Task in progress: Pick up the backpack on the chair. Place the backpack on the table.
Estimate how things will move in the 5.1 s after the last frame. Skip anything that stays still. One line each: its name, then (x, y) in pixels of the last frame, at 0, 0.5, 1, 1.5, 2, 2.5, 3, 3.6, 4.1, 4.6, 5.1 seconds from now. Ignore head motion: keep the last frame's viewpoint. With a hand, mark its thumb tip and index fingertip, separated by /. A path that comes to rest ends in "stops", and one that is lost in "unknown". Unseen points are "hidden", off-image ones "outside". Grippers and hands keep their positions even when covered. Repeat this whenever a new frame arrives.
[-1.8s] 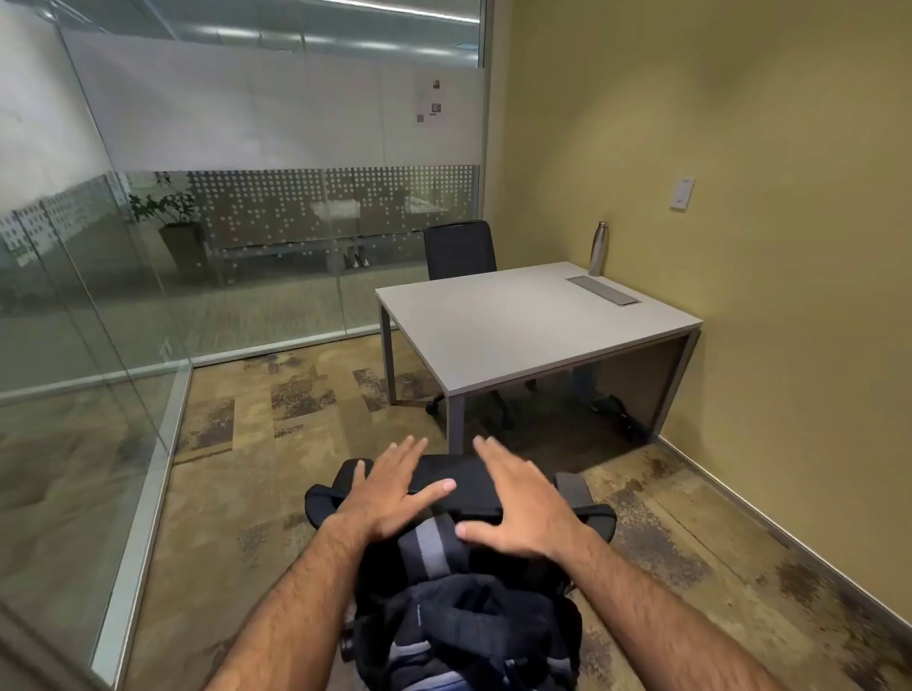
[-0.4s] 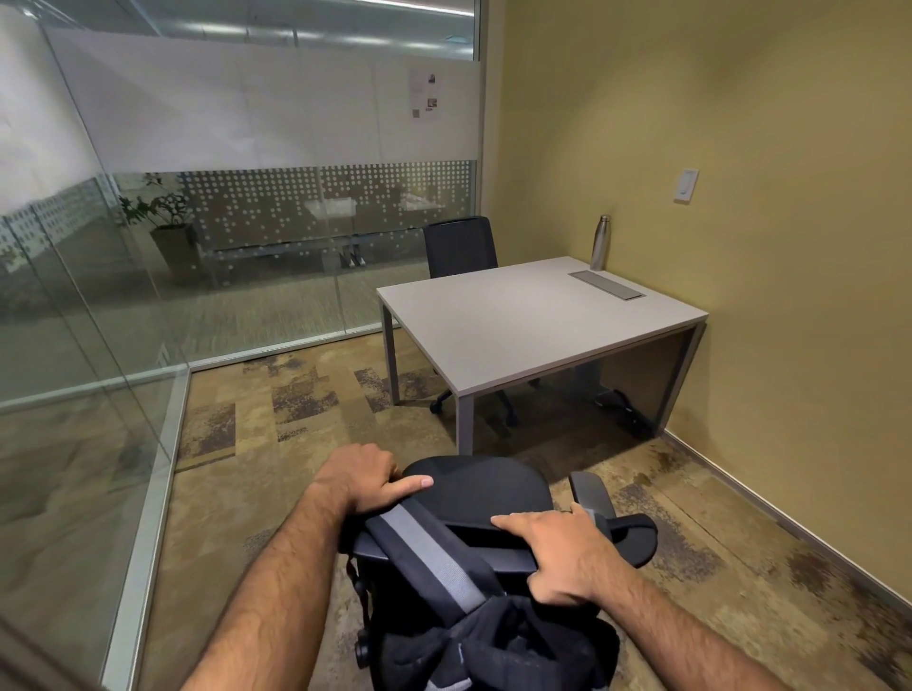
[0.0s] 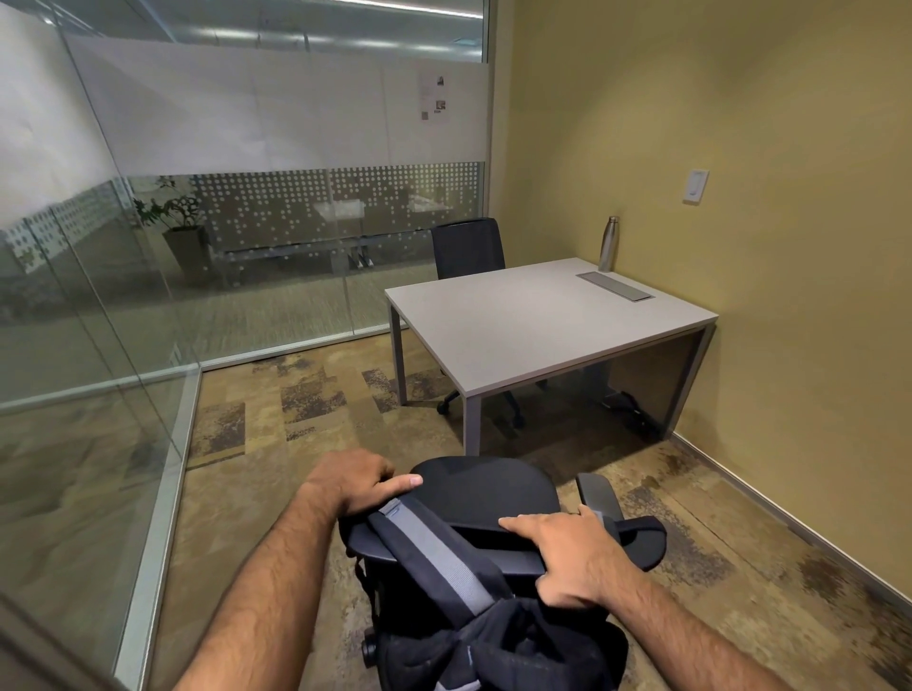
black backpack with gray stripes: (499, 644) (496, 668) outside outside outside outside outside outside outside outside outside
black office chair with armrests: (484, 530) (482, 540) (488, 562) (488, 562) (488, 562) (488, 562) (488, 562) hidden hidden hidden hidden
left hand: (424, 482)/(374, 495) (404, 503)/(342, 512) (461, 646)/(401, 577) outside/(528, 607) (807, 623)/(734, 553) outside outside outside/(873, 414) outside outside (876, 295)/(830, 289)
right hand: (554, 583)/(500, 512) (519, 572)/(506, 495) (580, 538)/(623, 532) (681, 549)/(700, 564) (718, 493)/(742, 553) outside outside outside outside outside outside

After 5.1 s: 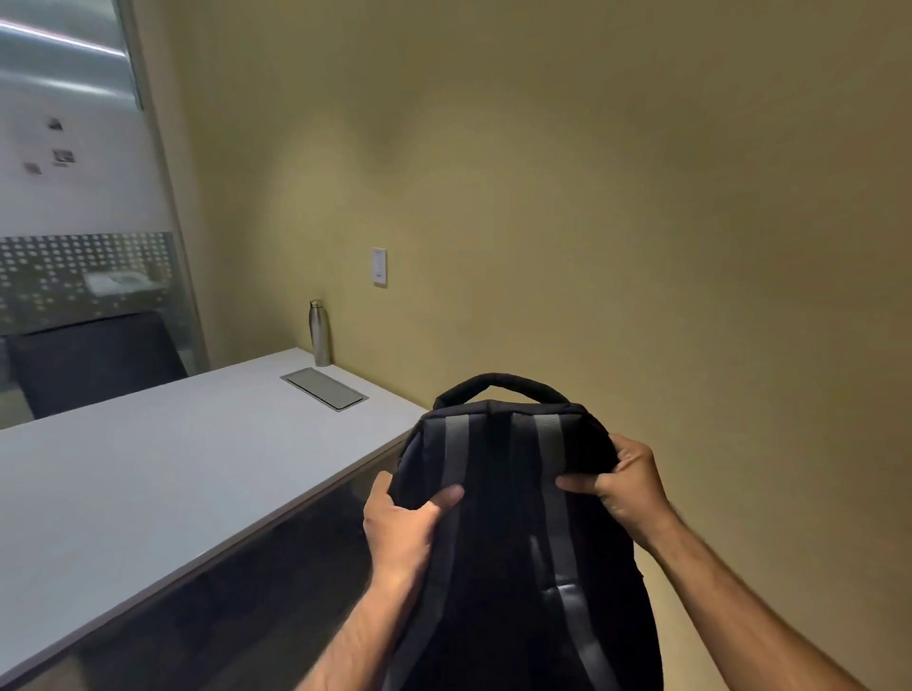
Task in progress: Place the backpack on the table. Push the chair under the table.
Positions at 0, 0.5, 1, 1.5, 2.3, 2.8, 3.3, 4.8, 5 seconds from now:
black backpack with gray stripes: (520, 563) (428, 415) (410, 354) (382, 327) (357, 326) (361, 333) (362, 336) (320, 378) (320, 378)
left hand: (463, 483)/(417, 467) (390, 364)/(361, 357) (380, 312)/(357, 309) (355, 287)/(337, 286) (345, 291)/(333, 288) (353, 300)/(341, 297) (352, 299)/(341, 287) (283, 393)/(227, 370) (234, 442)/(157, 414)
right hand: (552, 485)/(562, 449) (456, 366)/(463, 345) (430, 313)/(434, 295) (398, 293)/(403, 277) (366, 302)/(377, 299) (373, 311)/(384, 309) (376, 308)/(394, 299) (305, 389)/(312, 345) (267, 430)/(267, 378)

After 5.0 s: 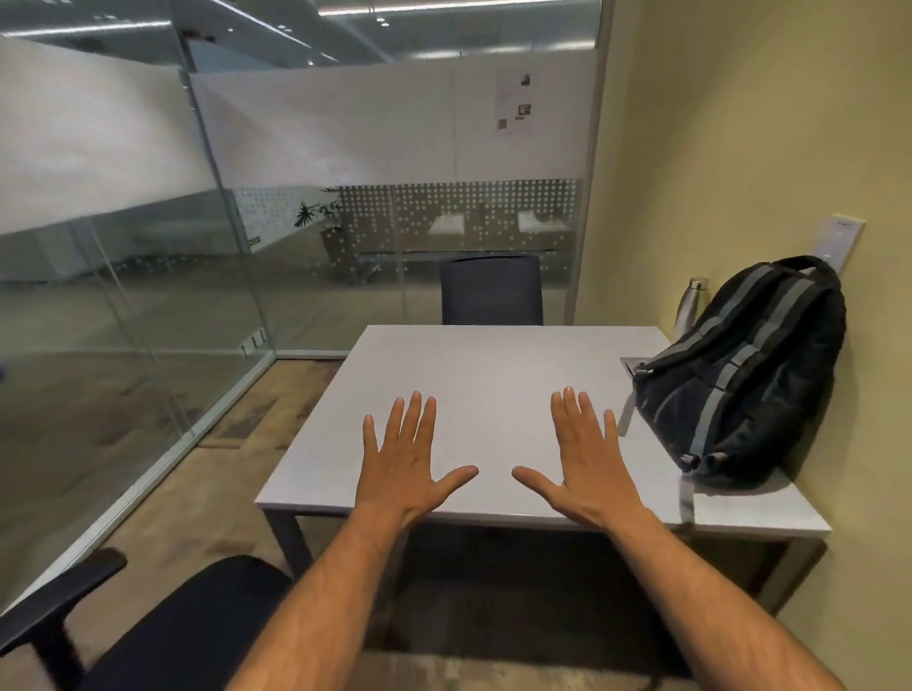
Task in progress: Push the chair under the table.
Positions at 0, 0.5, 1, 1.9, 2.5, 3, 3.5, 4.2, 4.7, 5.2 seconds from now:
black office chair with armrests: (164, 638) (164, 638) (164, 638) outside outside outside outside outside outside outside
left hand: (465, 469)/(422, 396) (182, 631)/(92, 552) outside outside outside outside outside outside outside outside
right hand: (509, 472)/(546, 397) (245, 627)/(289, 490) outside outside outside outside outside outside outside outside

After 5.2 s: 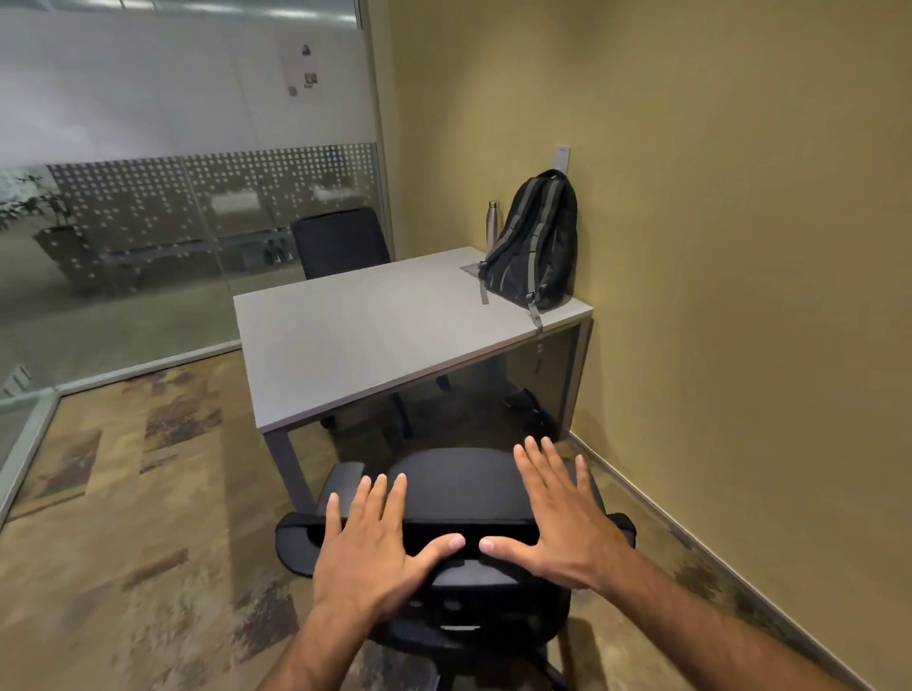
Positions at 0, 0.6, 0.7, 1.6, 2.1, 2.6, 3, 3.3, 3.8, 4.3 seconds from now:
black office chair with armrests: (456, 567) (541, 468) (543, 453) (601, 415) (571, 392) (521, 361) (498, 341) (489, 327) (481, 320) (478, 320)
left hand: (463, 528)/(402, 464) (575, 433)/(507, 394) (586, 416)/(517, 382) (601, 389)/(526, 362) (570, 360)/(501, 340) (525, 327)/(466, 313) (500, 310)/(446, 298) (486, 300)/(436, 288) (472, 294)/(426, 282) (473, 292)/(431, 277)
right hand: (485, 534)/(520, 439) (584, 422)/(585, 363) (591, 406)/(593, 353) (619, 390)/(596, 331) (583, 361)/(568, 311) (533, 328)/(529, 287) (507, 309)/(505, 275) (494, 297)/(492, 266) (482, 286)/(478, 261) (484, 276)/(478, 261)

